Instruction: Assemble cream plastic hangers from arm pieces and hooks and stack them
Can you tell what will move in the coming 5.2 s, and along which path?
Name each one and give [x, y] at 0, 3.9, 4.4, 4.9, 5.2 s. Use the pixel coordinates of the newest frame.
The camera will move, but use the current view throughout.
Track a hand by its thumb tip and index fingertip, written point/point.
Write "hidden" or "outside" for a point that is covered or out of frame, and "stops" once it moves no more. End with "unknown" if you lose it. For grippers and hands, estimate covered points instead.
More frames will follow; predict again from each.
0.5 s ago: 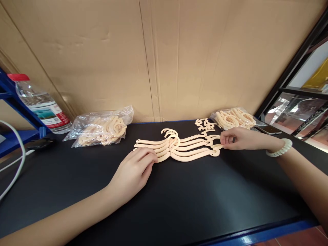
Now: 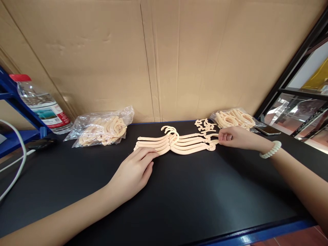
right hand: [220, 143]/[222, 144] [216, 129]/[215, 129] [221, 123]/[220, 125] [216, 125]/[211, 126] [208, 129]/[202, 129]

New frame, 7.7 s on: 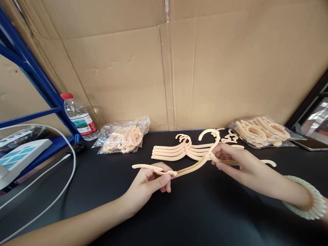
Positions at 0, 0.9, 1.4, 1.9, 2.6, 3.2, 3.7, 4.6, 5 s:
cream plastic hanger: [209, 156] [216, 152] [217, 153] [218, 154] [218, 157] [217, 158] [215, 161] [213, 163] [213, 156]
cream hanger arm piece: [156, 170] [166, 161] [161, 152] [153, 154] [156, 155] [156, 156] [156, 159] [150, 161] [146, 166]
left hand: [174, 174]/[175, 178] [167, 171]/[156, 176] [169, 168]/[167, 166] [166, 165]/[164, 167] [166, 168]/[164, 172] [166, 169]/[164, 173] [169, 175]/[163, 175] [169, 172]/[159, 175] [169, 169]/[161, 174]
right hand: [215, 161]/[216, 162] [215, 159]/[227, 166] [217, 159]/[230, 166] [217, 160]/[229, 167] [218, 164]/[225, 169] [218, 165]/[226, 172] [216, 168]/[215, 167] [213, 172]/[216, 172] [212, 163]/[215, 161]

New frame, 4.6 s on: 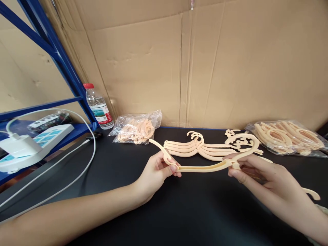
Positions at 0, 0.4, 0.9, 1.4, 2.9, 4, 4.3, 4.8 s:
cream plastic hanger: [231, 162] [232, 155] [233, 153] [227, 156] [207, 165] [206, 159] [206, 159] [207, 166]
cream plastic hanger: [198, 151] [198, 151] [198, 151] [198, 151] [198, 151] [196, 144] stops
cream plastic hanger: [198, 148] [198, 148] [198, 148] [198, 148] [198, 148] [196, 139] stops
cream plastic hanger: [199, 145] [199, 145] [199, 145] [199, 145] [199, 145] [197, 137] stops
cream hanger arm piece: [165, 152] [160, 157] [160, 157] [162, 162] [157, 163] [157, 157] stops
left hand: [184, 166]/[173, 167] [184, 163]/[175, 166] [182, 160]/[178, 165] [200, 234]/[221, 226] [192, 209]/[200, 184] [190, 205]/[202, 183] [189, 202]/[201, 182] [187, 199]/[202, 186]
right hand: [230, 172]/[232, 172] [230, 162]/[232, 160] [230, 158]/[231, 157] [227, 162]/[226, 157] [221, 173]/[216, 167] [218, 153]/[208, 151] [227, 157]/[219, 153] [252, 182]/[256, 185]

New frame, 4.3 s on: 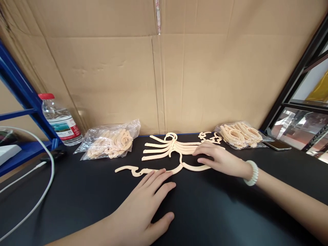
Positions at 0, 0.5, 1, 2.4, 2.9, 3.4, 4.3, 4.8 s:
cream plastic hanger: [182, 164] [183, 171] [182, 168] [181, 171] stops
cream plastic hanger: [173, 150] [173, 150] [173, 150] [173, 150] [173, 150] [173, 150] [172, 151] [189, 137]
cream hanger arm piece: [132, 169] [132, 171] [130, 171] [126, 175] [126, 175] [126, 175] [126, 175] hidden
cream hanger arm piece: hidden hidden hidden hidden hidden [173, 163] [138, 167] [126, 162]
left hand: [167, 213]/[177, 189] [164, 209]/[178, 193] [163, 208]/[176, 191] [162, 211]/[176, 208] [166, 210]/[177, 209] [175, 201]/[177, 182] [161, 179]/[159, 181] [151, 169]/[148, 174]
right hand: [198, 160]/[193, 157] [218, 179]/[221, 181] [215, 169]/[213, 170] [216, 138]/[218, 139] [219, 137]/[218, 140] [193, 158]/[194, 157] [188, 155]/[189, 157] [205, 149]/[199, 146]

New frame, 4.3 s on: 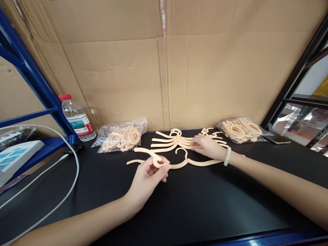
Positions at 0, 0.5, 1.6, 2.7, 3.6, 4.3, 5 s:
cream plastic hanger: [178, 144] [194, 130] [205, 144] [203, 145] [202, 149] [199, 144] [197, 141]
cream hanger arm piece: [151, 154] [142, 150] [149, 143] [151, 144] [150, 144] [144, 148] [139, 151]
left hand: [171, 164]/[169, 166] [163, 156]/[160, 160] [159, 154]/[157, 157] [159, 154]/[157, 156] [161, 157]/[155, 158] [162, 156]/[152, 159] [160, 153]/[154, 155]
right hand: [192, 147]/[194, 149] [208, 140]/[202, 138] [214, 149]/[211, 145] [213, 152]/[209, 147] [213, 154]/[207, 150] [212, 154]/[206, 150] [208, 156]/[206, 151]

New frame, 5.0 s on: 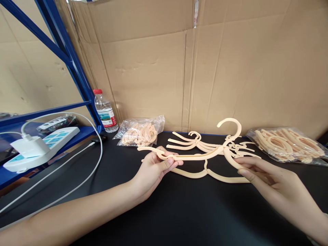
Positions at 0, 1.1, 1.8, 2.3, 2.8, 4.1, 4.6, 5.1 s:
cream plastic hanger: [224, 149] [205, 168] [209, 164] stops
cream hanger arm piece: [156, 151] [157, 163] [160, 160] [162, 156] stops
left hand: [179, 158]/[172, 158] [192, 216]/[201, 203] [191, 212]/[200, 203] [192, 203]/[200, 182] [191, 202]/[198, 178] [191, 205]/[208, 207] [191, 205]/[209, 208] [196, 209]/[212, 206]
right hand: [240, 171]/[236, 163] [230, 184]/[227, 186] [236, 179]/[227, 174] [237, 176]/[227, 171] [237, 173]/[227, 170] unknown

